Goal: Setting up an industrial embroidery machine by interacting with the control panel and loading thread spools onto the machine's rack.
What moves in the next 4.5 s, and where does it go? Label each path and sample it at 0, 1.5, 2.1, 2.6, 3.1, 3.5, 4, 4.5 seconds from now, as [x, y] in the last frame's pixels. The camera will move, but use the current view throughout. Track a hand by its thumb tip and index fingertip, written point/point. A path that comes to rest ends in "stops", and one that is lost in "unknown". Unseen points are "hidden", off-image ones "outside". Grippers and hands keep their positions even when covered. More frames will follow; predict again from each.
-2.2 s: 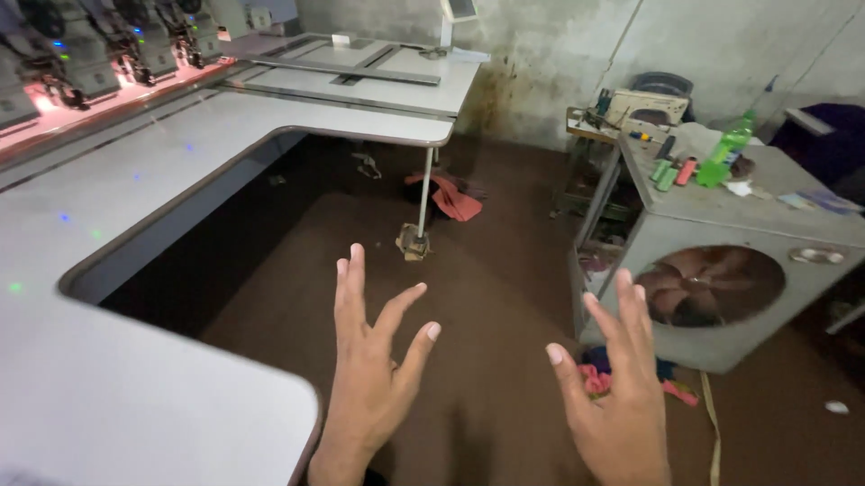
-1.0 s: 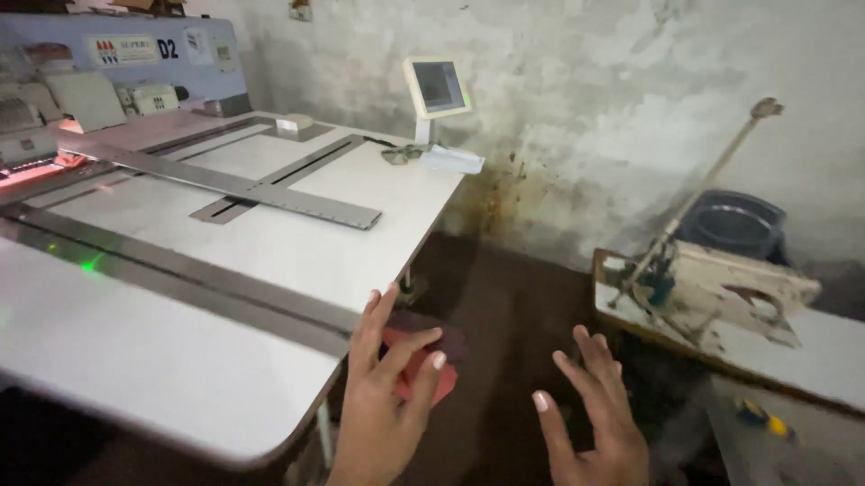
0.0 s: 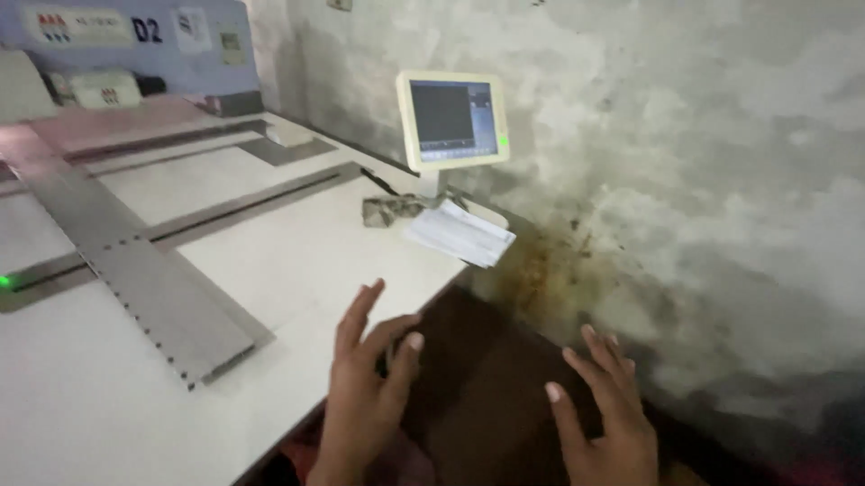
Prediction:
left hand: [415, 342]/[418, 320] [448, 186]/[432, 174] [447, 182]/[441, 196] [444, 182]/[447, 200] [445, 188]/[448, 205] stops
right hand: [554, 388]/[563, 354] [486, 172]/[485, 161] [493, 170]/[491, 162] [491, 170]/[488, 167] [471, 156]/[468, 159] [470, 165]/[466, 170] [485, 173]/[481, 177] [472, 167]/[468, 169]

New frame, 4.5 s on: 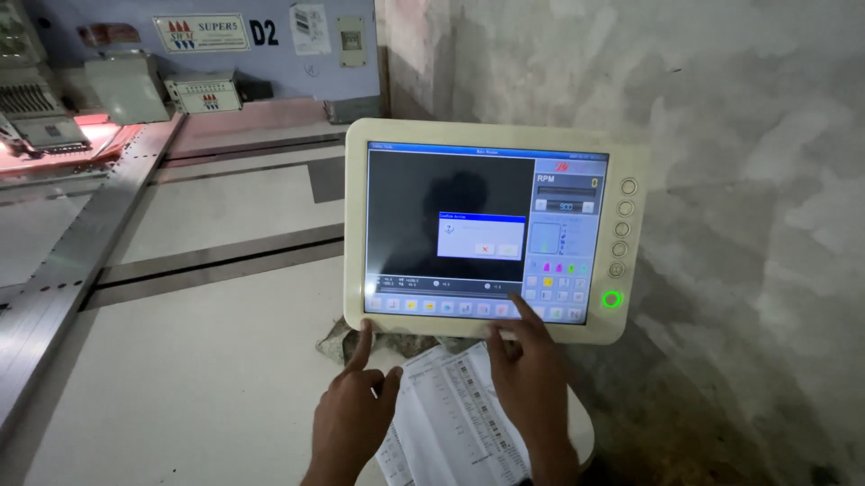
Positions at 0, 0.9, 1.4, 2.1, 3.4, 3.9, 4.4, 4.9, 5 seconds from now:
left hand: [402, 370]/[381, 419] [400, 372]/[378, 417] [404, 372]/[387, 416] [408, 373]/[391, 412] [406, 368]/[390, 413] [404, 366]/[384, 412] [403, 370]/[384, 420] [408, 376]/[400, 401] [409, 375]/[401, 401]
right hand: [490, 330]/[490, 326] [527, 336]/[537, 309] [505, 338]/[507, 320] [486, 342]/[484, 332] [487, 335]/[487, 334] [489, 331]/[490, 326] [486, 335]/[482, 329] [486, 339]/[488, 332] [487, 338]/[489, 332]

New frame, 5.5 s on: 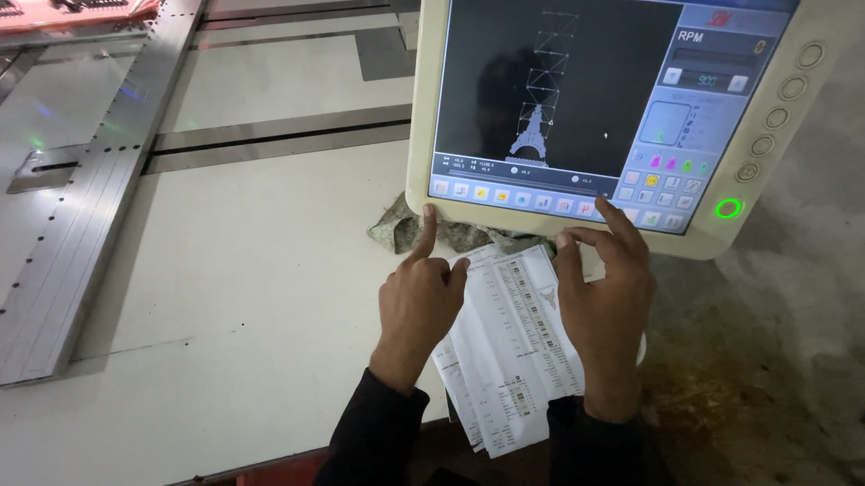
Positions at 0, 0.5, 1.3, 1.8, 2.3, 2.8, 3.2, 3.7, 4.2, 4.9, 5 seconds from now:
left hand: [466, 267]/[453, 288] [468, 267]/[453, 290] [465, 261]/[436, 304] [459, 260]/[433, 304] [453, 267]/[428, 309] [456, 269]/[431, 309] [460, 277]/[437, 309] [459, 274]/[437, 311] [461, 273]/[438, 309] [460, 273]/[437, 308] [456, 269]/[435, 298]
right hand: [564, 238]/[564, 230] [562, 242]/[597, 199] [546, 243]/[575, 202] [527, 246]/[539, 228] [586, 247]/[614, 224] [617, 254]/[650, 227] [552, 192]/[592, 149] [545, 240]/[566, 211] [581, 245]/[589, 231] [545, 241]/[556, 218] [534, 240]/[543, 210]

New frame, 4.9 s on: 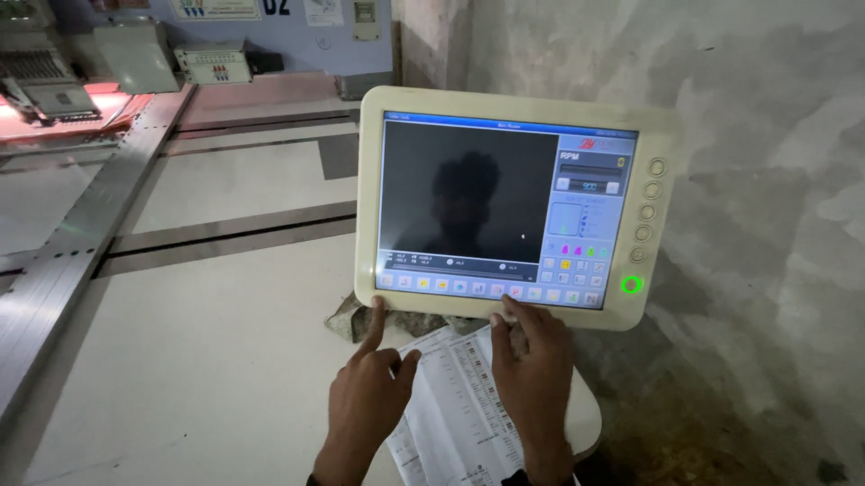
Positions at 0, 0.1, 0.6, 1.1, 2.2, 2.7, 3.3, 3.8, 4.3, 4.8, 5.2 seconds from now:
left hand: [421, 356]/[401, 394] [416, 352]/[398, 384] [150, 396]/[149, 391] unknown
right hand: [494, 320]/[502, 298] [484, 320]/[490, 291] [309, 339]/[298, 298] outside unknown

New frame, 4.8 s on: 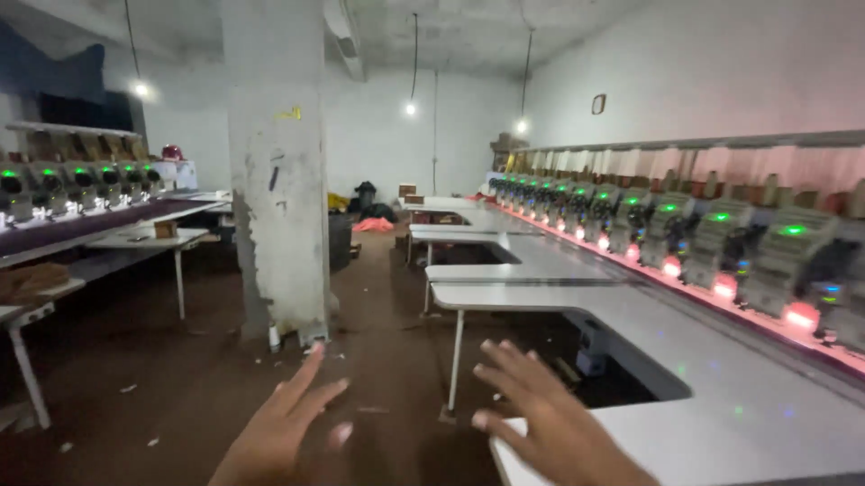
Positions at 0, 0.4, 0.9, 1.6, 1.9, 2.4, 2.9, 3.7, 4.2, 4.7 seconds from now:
left hand: [348, 424]/[349, 382] [374, 298]/[375, 283] [370, 241]/[368, 231] [386, 212]/[387, 207] [390, 208]/[389, 205] [393, 202]/[394, 198] [398, 193]/[399, 190] [406, 187]/[408, 184] stops
right hand: [480, 423]/[476, 371] [433, 293]/[433, 272] [424, 230]/[424, 219] [416, 209]/[416, 203] [413, 205]/[413, 199] [408, 198]/[409, 194] [406, 190]/[408, 186] [414, 188]/[415, 185] stops

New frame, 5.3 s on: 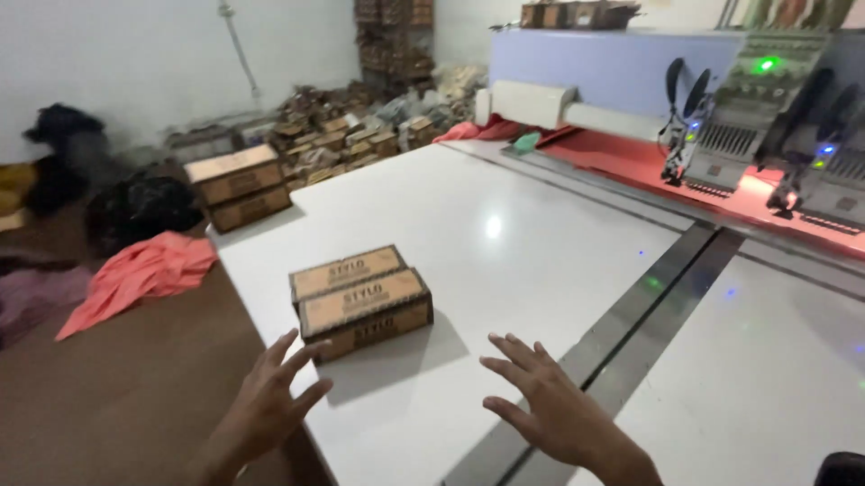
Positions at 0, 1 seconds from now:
right hand: [486, 403]/[481, 361] [494, 358]/[499, 331]

